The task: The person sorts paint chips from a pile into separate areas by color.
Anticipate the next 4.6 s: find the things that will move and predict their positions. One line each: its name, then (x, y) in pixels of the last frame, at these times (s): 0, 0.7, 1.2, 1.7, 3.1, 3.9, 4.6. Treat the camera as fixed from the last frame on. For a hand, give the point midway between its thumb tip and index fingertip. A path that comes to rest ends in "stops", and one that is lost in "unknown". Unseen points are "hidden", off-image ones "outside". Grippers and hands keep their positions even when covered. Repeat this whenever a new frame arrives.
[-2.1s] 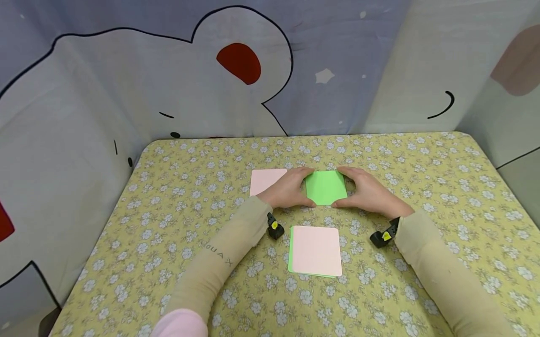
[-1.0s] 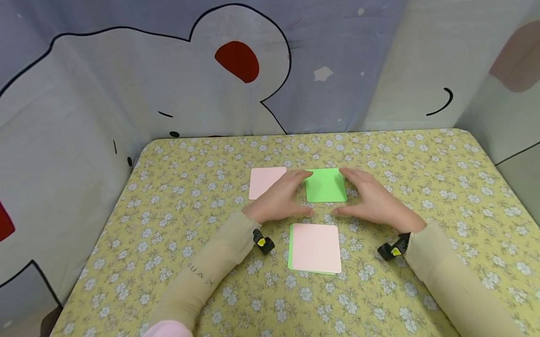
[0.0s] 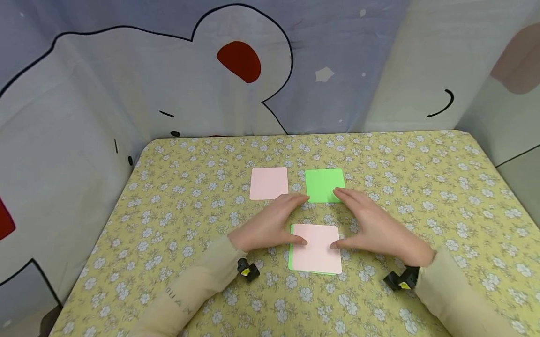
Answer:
pink square paint chip: (317, 248) (317, 248) (316, 248) (316, 249) (309, 230) (283, 193) (269, 177)
left hand: (304, 218) (303, 239) (302, 244) (302, 245) (296, 230) (271, 193) (259, 177)
right hand: (329, 217) (325, 239) (325, 247) (325, 248) (317, 229) (293, 192) (278, 176)

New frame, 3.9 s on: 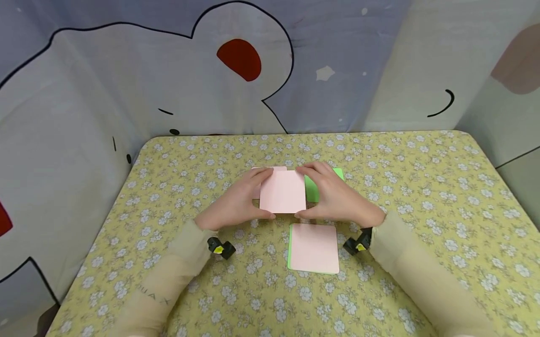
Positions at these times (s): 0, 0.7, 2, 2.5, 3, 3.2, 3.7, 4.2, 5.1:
pink square paint chip: (283, 192) (269, 176) (268, 182) stops
left hand: (271, 192) (258, 176) (260, 180) (262, 180) (274, 186) (279, 191) (290, 201) (296, 209) (303, 228)
right hand: (293, 192) (278, 175) (279, 179) (289, 180) (295, 187) (299, 191) (307, 197) (315, 206) (324, 225)

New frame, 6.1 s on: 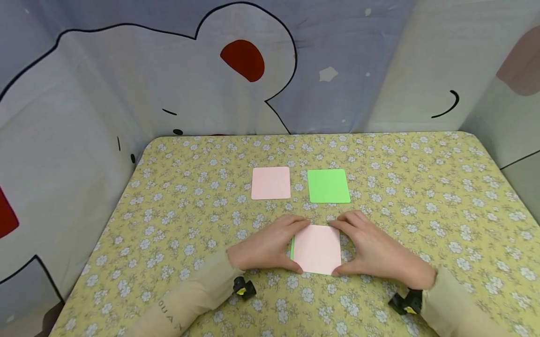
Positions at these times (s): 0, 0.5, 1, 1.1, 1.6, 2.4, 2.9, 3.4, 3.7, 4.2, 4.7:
pink square paint chip: (317, 249) (317, 248) (317, 248) (318, 248) (317, 241) (304, 219) (293, 204) (280, 188) (274, 179) (270, 179) (271, 182)
left hand: (304, 244) (305, 244) (305, 244) (305, 244) (304, 239) (290, 219) (279, 205) (268, 188) (263, 180) stops
right hand: (326, 246) (326, 247) (326, 247) (326, 247) (325, 241) (315, 219) (303, 204) (292, 188) (286, 179) (280, 178) (278, 181)

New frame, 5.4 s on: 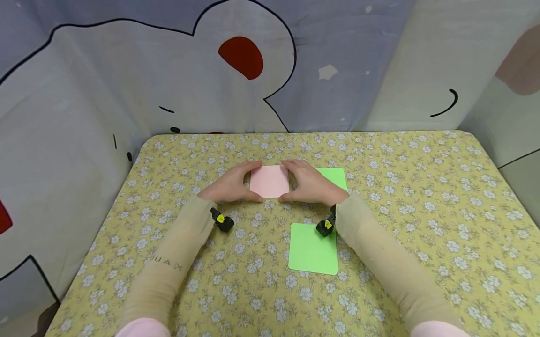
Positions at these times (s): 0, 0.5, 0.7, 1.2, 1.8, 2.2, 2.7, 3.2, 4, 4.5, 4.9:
left hand: (261, 180) (267, 182) (271, 187) (283, 201) (295, 222) (300, 233) (303, 243) (303, 240) stops

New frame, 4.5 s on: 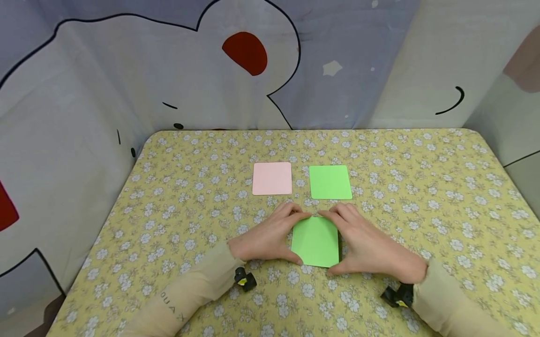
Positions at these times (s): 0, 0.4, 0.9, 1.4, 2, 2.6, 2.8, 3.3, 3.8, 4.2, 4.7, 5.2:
green square paint chip: (316, 242) (316, 237) (320, 223) (327, 205) (336, 175) (332, 177) stops
left hand: (305, 237) (305, 235) (307, 222) (313, 204) (320, 175) (320, 177) (320, 180) (320, 180) (319, 179) (316, 184) (314, 201) (309, 219)
right hand: (318, 241) (320, 235) (327, 224) (338, 205) (342, 175) (336, 177) (335, 179) (335, 179) (335, 180) (335, 184) (332, 194) (330, 208)

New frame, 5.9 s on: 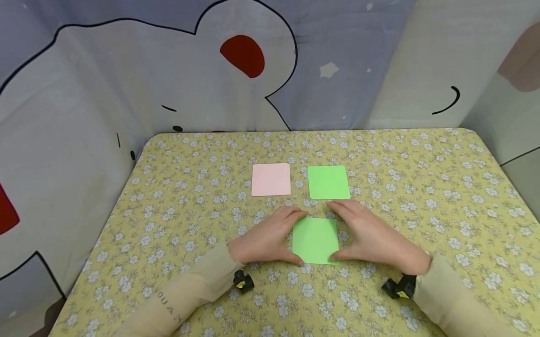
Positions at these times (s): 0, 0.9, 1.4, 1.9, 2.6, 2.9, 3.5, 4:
green square paint chip: (316, 241) (315, 240) (316, 240) (318, 237) (324, 205) (330, 183) (331, 169) (328, 182)
left hand: (304, 236) (304, 234) (303, 236) (303, 234) (309, 205) (314, 184) (317, 171) (317, 181)
right hand: (325, 228) (323, 235) (320, 238) (321, 236) (331, 206) (334, 184) (334, 170) (330, 181)

